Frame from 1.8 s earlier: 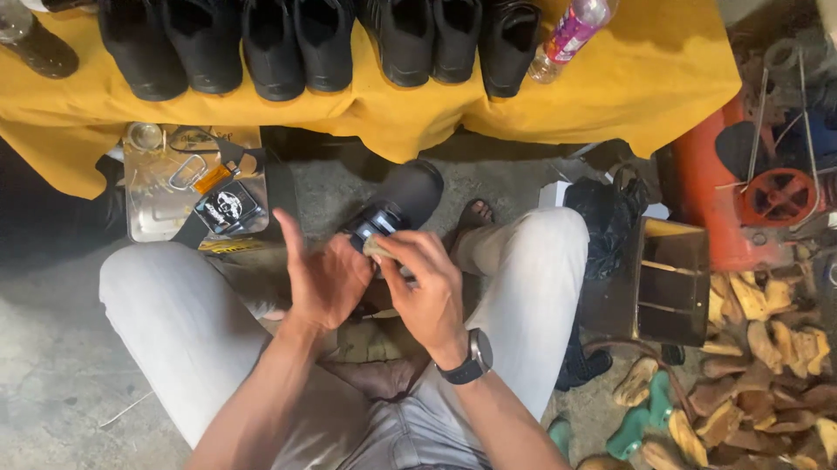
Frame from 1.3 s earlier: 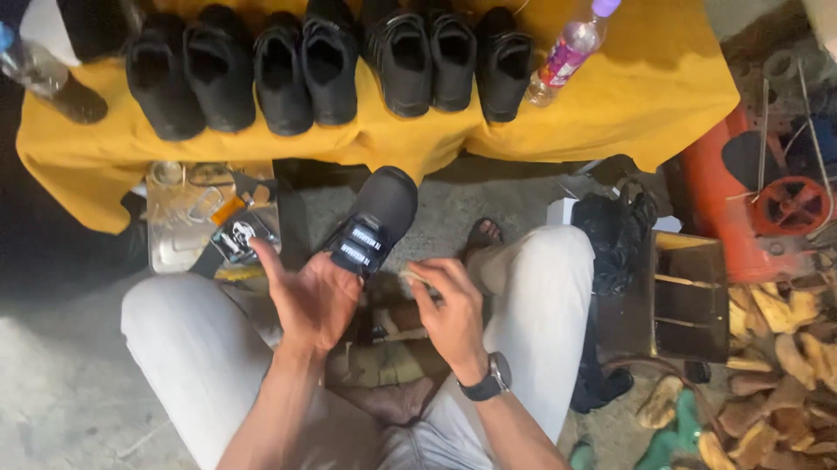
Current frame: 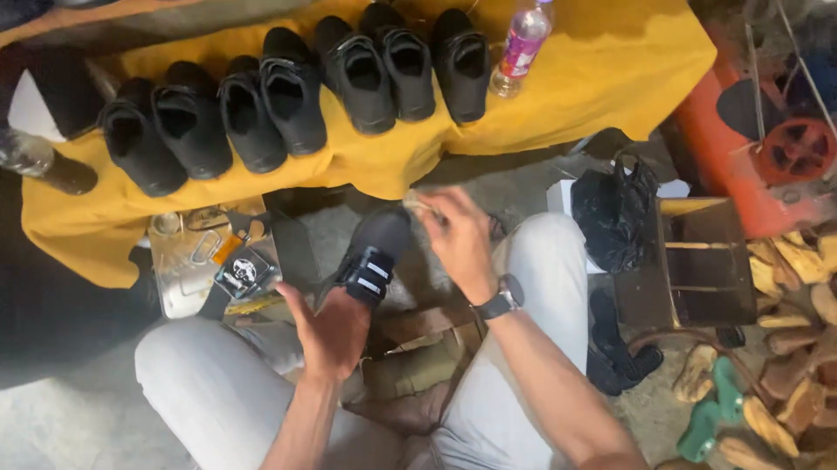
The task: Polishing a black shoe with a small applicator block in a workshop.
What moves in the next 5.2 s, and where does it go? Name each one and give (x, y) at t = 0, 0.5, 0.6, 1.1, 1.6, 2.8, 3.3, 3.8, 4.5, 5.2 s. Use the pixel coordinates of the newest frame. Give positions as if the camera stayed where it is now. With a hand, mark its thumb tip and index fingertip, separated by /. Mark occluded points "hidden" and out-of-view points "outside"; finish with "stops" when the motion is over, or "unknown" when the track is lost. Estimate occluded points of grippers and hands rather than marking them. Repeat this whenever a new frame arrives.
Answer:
black shoe with white-lettered straps: (374, 258) (357, 270) (357, 269) (355, 273) (354, 272) (359, 262) (371, 261) (367, 257) (357, 252) (353, 246)
small beige applicator block: (415, 201) (407, 224) (430, 201) (405, 225) (397, 233) (410, 209) (412, 216) (402, 218) (389, 232) (380, 246)
left hand: (285, 300)/(346, 314) (375, 327)/(373, 311) (381, 325)/(373, 330) (418, 322)/(384, 322) (424, 325)/(385, 327) (320, 311)/(357, 312) (277, 288)/(352, 267) (263, 288)/(331, 295) (248, 275)/(328, 282) (242, 275)/(325, 279)
right hand: (414, 217)/(409, 208) (413, 225)/(408, 216) (425, 209)/(421, 204) (401, 234)/(397, 221) (401, 235)/(396, 224) (404, 220)/(399, 217) (404, 225)/(400, 219) (394, 232)/(390, 221) (389, 231)/(385, 220) (385, 250)/(376, 240)

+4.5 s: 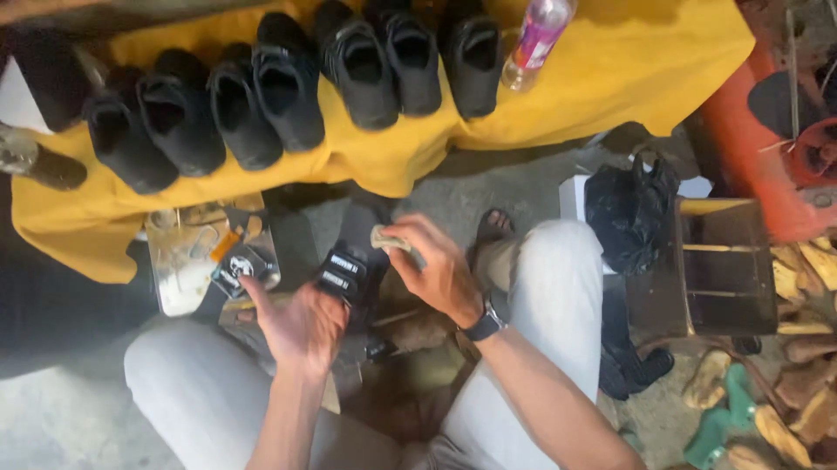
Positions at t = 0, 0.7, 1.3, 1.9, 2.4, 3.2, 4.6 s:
black shoe with white-lettered straps: (353, 257) (349, 250) (356, 307) (346, 296) (347, 291) (345, 285) (363, 289)
small beige applicator block: (387, 239) (377, 252) (397, 285) (382, 281) (383, 273) (388, 277) (344, 331)
left hand: (236, 278)/(321, 290) (230, 278)/(317, 287) (249, 313)/(352, 284) (241, 320)/(337, 278) (244, 313)/(341, 273) (299, 316)/(344, 294) (387, 341)/(387, 350)
right hand: (388, 238)/(384, 225) (383, 256)/(374, 245) (398, 289)/(395, 278) (382, 292)/(380, 282) (387, 273)/(378, 265) (384, 287)/(381, 274) (343, 336)/(335, 327)

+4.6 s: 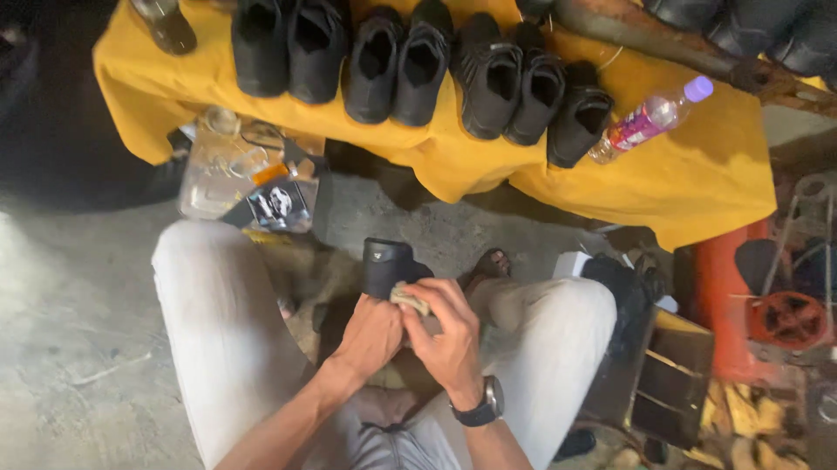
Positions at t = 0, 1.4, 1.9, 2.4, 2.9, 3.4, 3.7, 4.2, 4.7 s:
black shoe with white-lettered straps: (390, 270) (398, 274) (392, 270) (400, 251) (451, 306) (476, 308) (464, 351) (426, 257) (446, 276)
small beige applicator block: (408, 299) (431, 290) (445, 273) (480, 271) (487, 255) (509, 252) (464, 272) (494, 279) (479, 282)
left hand: (392, 326)/(391, 335) (411, 317)/(403, 328) (418, 299)/(401, 321) (392, 257)/(392, 267) (409, 317)/(400, 316) (460, 378)/(456, 346) (427, 395)/(436, 394) (420, 321)/(425, 303) (434, 334)/(437, 333)
right hand: (406, 303)/(402, 292) (424, 294)/(423, 282) (446, 277)/(445, 261) (476, 274)/(481, 260) (484, 259)/(486, 250) (500, 254)/(501, 244) (458, 271)/(456, 268) (485, 287)/(493, 268) (481, 286)/(479, 271)

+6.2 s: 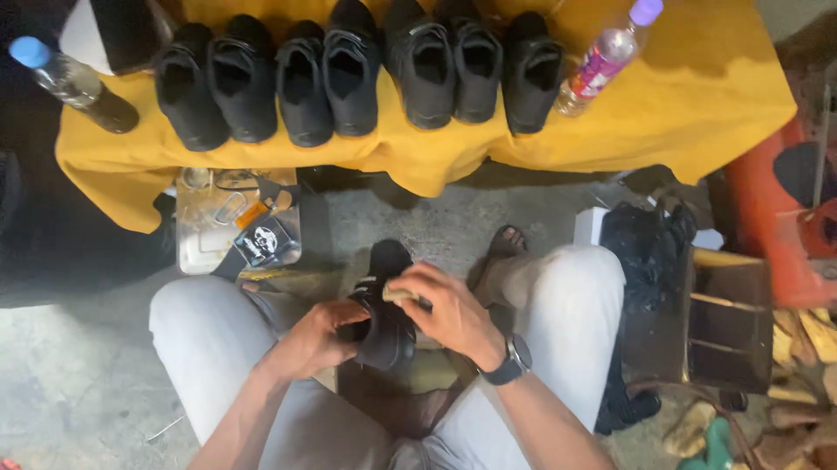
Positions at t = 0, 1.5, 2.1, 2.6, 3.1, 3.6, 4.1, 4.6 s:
black shoe with white-lettered straps: (385, 311) (352, 240) (341, 247) (362, 262) (351, 256) (347, 258) (342, 259) (339, 261)
small beige applicator block: (398, 292) (397, 273) (366, 309) (393, 307) (357, 309) (359, 301) (372, 299) (384, 291)
left hand: (356, 347)/(372, 328) (374, 300)/(372, 287) (363, 300)/(339, 307) (362, 283)/(373, 264) (355, 295)/(361, 282) (360, 295)/(364, 289) stops
right hand: (403, 293)/(390, 282) (393, 277)/(395, 271) (362, 314)/(364, 309) (385, 307)/(389, 301) (354, 312)/(350, 303) (364, 304)/(357, 294) (366, 301)/(360, 290) (374, 299)/(372, 290)

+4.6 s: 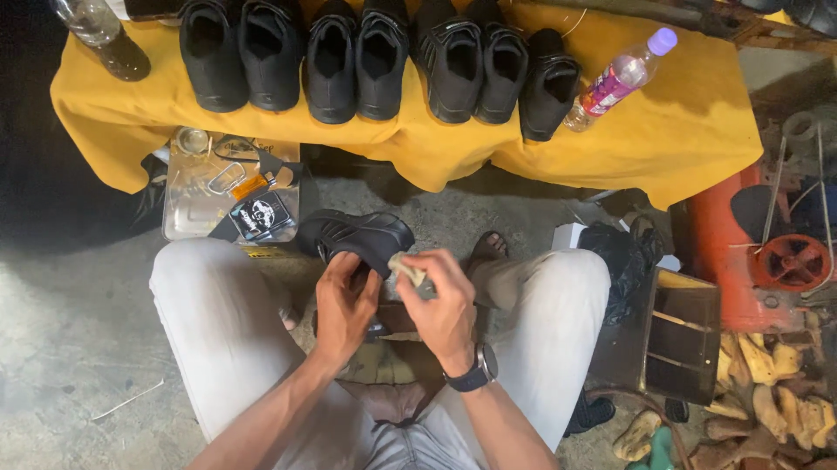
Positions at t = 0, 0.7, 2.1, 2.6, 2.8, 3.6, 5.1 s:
black shoe with white-lettered straps: (357, 239) (357, 241) (381, 242) (368, 240) (356, 230) (379, 243) (366, 235)
small beige applicator block: (407, 270) (402, 262) (408, 263) (418, 264) (421, 266) (423, 270) (420, 252)
left hand: (373, 272)/(375, 271) (374, 267)/(372, 275) (379, 263)/(377, 256) (397, 293)/(395, 289) (389, 284)/(390, 277) (387, 281)/(384, 283) (401, 291)/(398, 276)
right hand: (396, 277)/(396, 268) (398, 263)/(400, 252) (402, 267)/(407, 259) (416, 267)/(418, 257) (420, 267)/(418, 256) (414, 279)/(414, 271) (418, 256)/(416, 244)

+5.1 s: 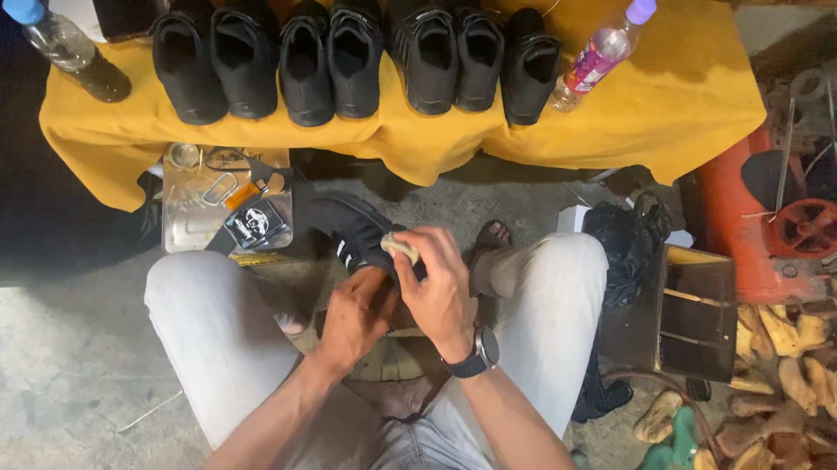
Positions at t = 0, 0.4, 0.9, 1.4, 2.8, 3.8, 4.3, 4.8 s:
black shoe with white-lettered straps: (351, 234) (364, 241) (358, 238) (376, 249) (559, 180) (635, 142) (674, 122) (601, 58)
small beige applicator block: (399, 247) (394, 259) (394, 266) (394, 261) (545, 229) hidden hidden hidden
plastic bottle with purple cap and pink label: (596, 60) (596, 60) (596, 60) (596, 60) (596, 60) (613, 56) (650, 166) (645, 172)
left hand: (390, 286)/(385, 272) (370, 274)/(368, 275) (373, 271)/(370, 273) (369, 255)/(370, 250) (536, 237)/(529, 221) unknown
right hand: (398, 251)/(393, 239) (391, 267)/(386, 254) (391, 271)/(387, 262) (391, 266)/(387, 260) (531, 223)/(529, 210) (654, 21)/(664, 9) (695, 161)/(707, 159) (696, 161)/(703, 163)

